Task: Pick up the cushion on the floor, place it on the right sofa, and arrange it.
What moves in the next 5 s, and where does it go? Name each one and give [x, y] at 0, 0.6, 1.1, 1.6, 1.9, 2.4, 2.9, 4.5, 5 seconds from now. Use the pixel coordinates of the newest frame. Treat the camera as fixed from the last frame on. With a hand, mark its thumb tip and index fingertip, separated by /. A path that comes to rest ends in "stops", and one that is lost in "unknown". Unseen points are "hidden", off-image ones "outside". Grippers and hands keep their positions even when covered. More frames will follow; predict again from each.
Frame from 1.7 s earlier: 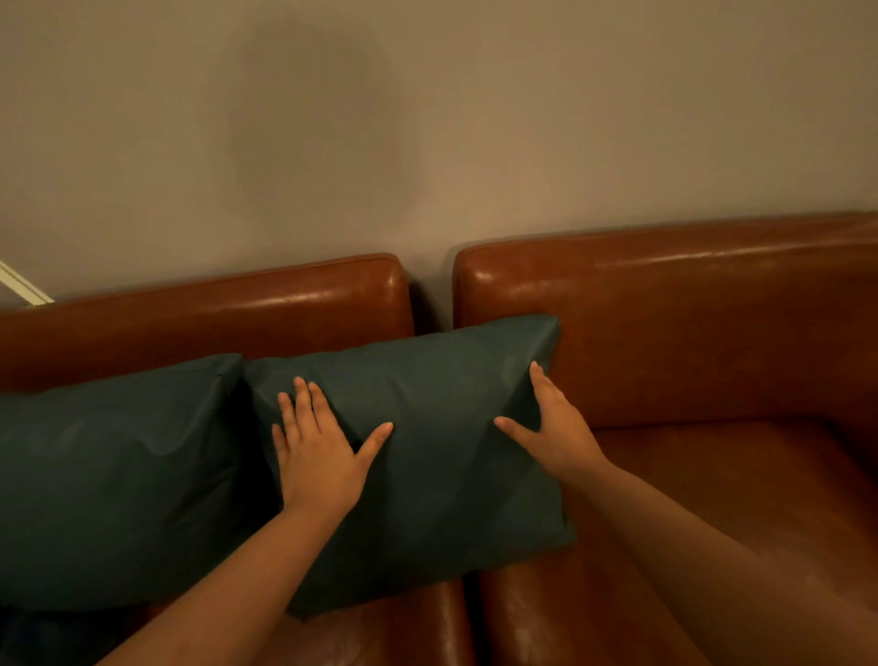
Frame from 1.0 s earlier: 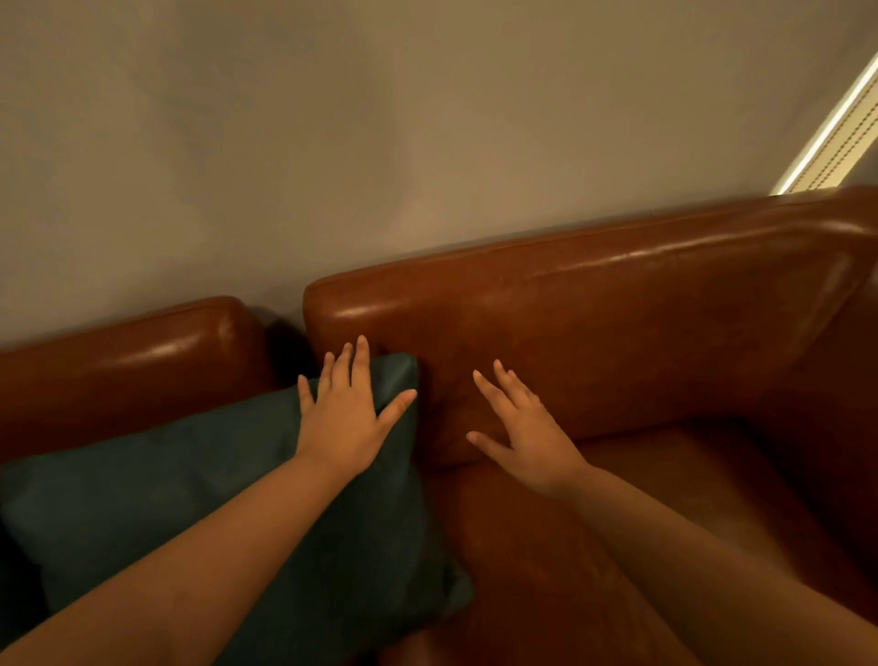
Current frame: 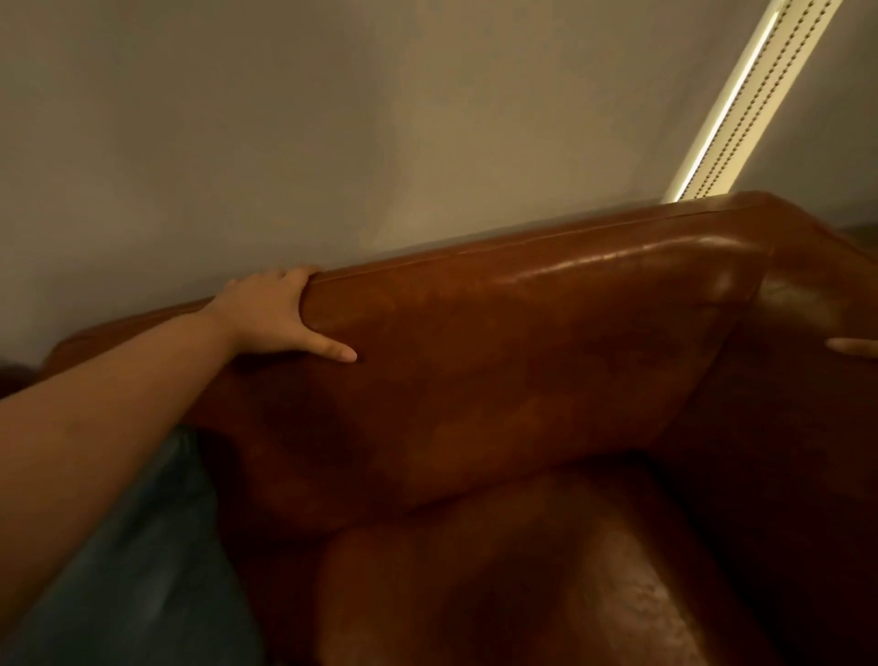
brown leather sofa: hidden hidden hidden [478, 486] [480, 484] [486, 485] hidden [470, 454] [470, 454]

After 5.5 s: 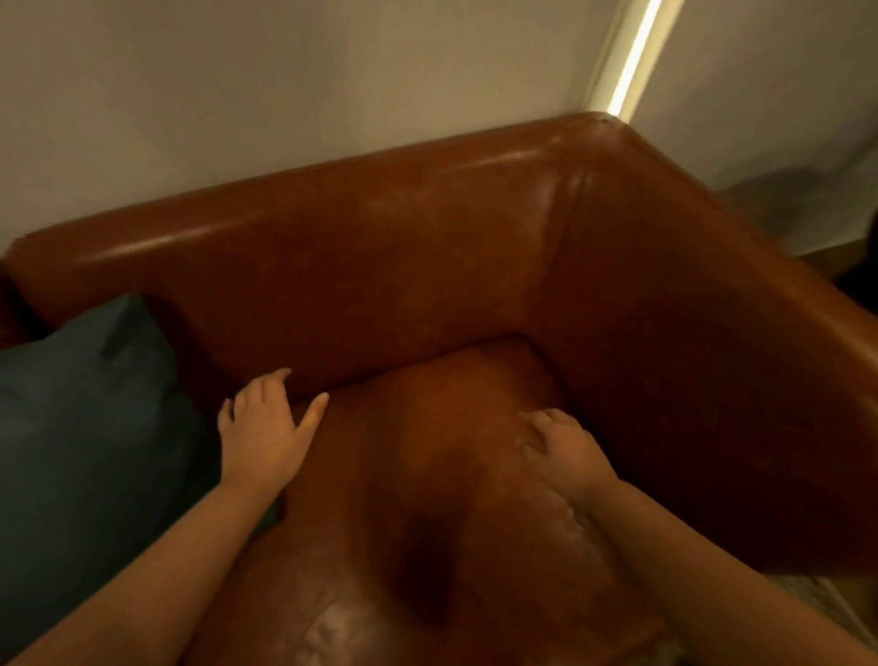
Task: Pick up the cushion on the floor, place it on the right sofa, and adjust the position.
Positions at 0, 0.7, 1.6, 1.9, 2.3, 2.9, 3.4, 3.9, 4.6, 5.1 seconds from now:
teal cushion: hidden outside outside outside outside outside outside [390, 386] [307, 304] [301, 264]
left hand: [321, 394]/[286, 375] [744, 638]/[724, 622] outside outside outside/[792, 641] outside [684, 474]/[533, 418] [244, 339]/[209, 327] [230, 402]/[239, 407] [416, 473]/[408, 499]
right hand: [518, 434]/[520, 408] outside outside outside outside outside outside [540, 336]/[551, 328] [404, 188]/[413, 192] [177, 365]/[166, 355]

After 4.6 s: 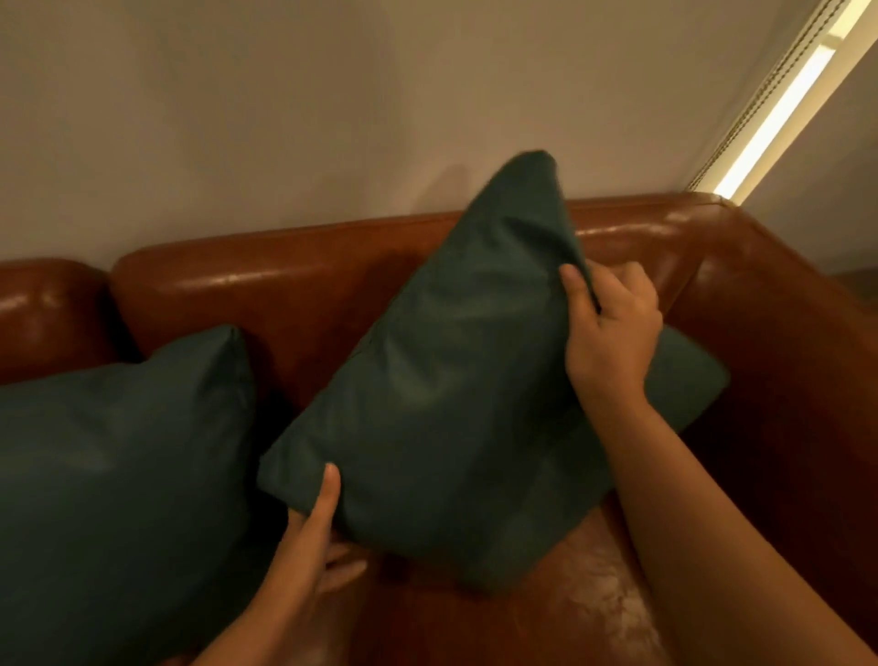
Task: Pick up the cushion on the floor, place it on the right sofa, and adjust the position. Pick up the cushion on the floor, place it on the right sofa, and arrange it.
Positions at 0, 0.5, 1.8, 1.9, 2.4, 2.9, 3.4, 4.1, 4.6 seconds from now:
teal cushion: [480, 391] [442, 331] [478, 349] [482, 345] [446, 416] [431, 413] [435, 420] [466, 403] [466, 403]
left hand: [327, 465]/[319, 462] [520, 581]/[500, 606] [522, 242]/[439, 110] [512, 243]/[406, 112] [343, 384]/[243, 349] [372, 345]/[329, 299] [371, 344]/[323, 308] outside outside
right hand: [569, 263]/[566, 266] [288, 421]/[271, 404] [635, 346]/[616, 349] [652, 331]/[649, 330] [566, 327]/[602, 300] [505, 338]/[532, 290] [515, 351]/[544, 303] outside outside

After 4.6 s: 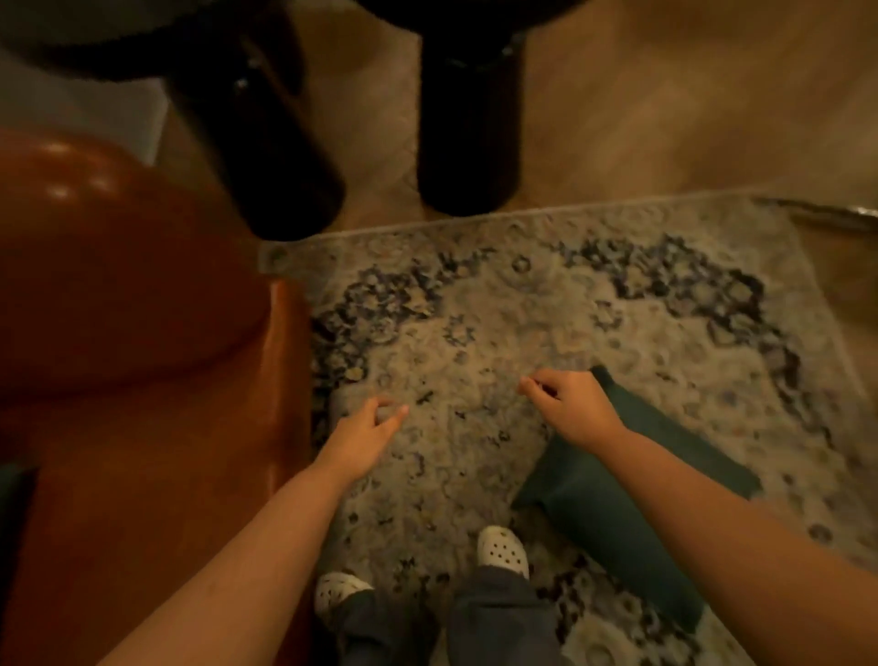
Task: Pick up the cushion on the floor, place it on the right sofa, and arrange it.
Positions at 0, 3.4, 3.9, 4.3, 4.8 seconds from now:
teal cushion: [631, 494] outside outside outside outside
left hand: [407, 402]/[399, 403] outside outside outside outside

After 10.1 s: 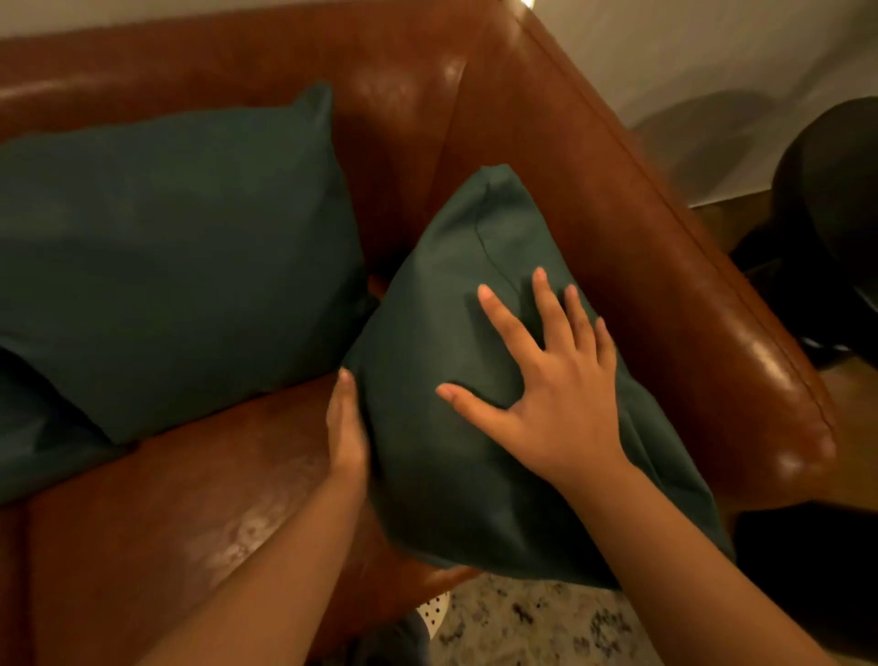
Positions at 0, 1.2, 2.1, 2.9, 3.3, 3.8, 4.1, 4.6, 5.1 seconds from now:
teal cushion: [178, 261] [178, 261] [209, 247] [213, 245] [224, 244] [196, 257] [207, 249] stops
left hand: [355, 366]/[363, 363] outside outside [34, 169]/[18, 131] [29, 170]/[17, 144] outside outside outside outside
right hand: [443, 383]/[488, 284] [219, 290]/[244, 237] [347, 106]/[375, 122] [185, 143]/[206, 101] [237, 136]/[268, 113] [216, 136]/[249, 104] [60, 148]/[84, 86] outside outside

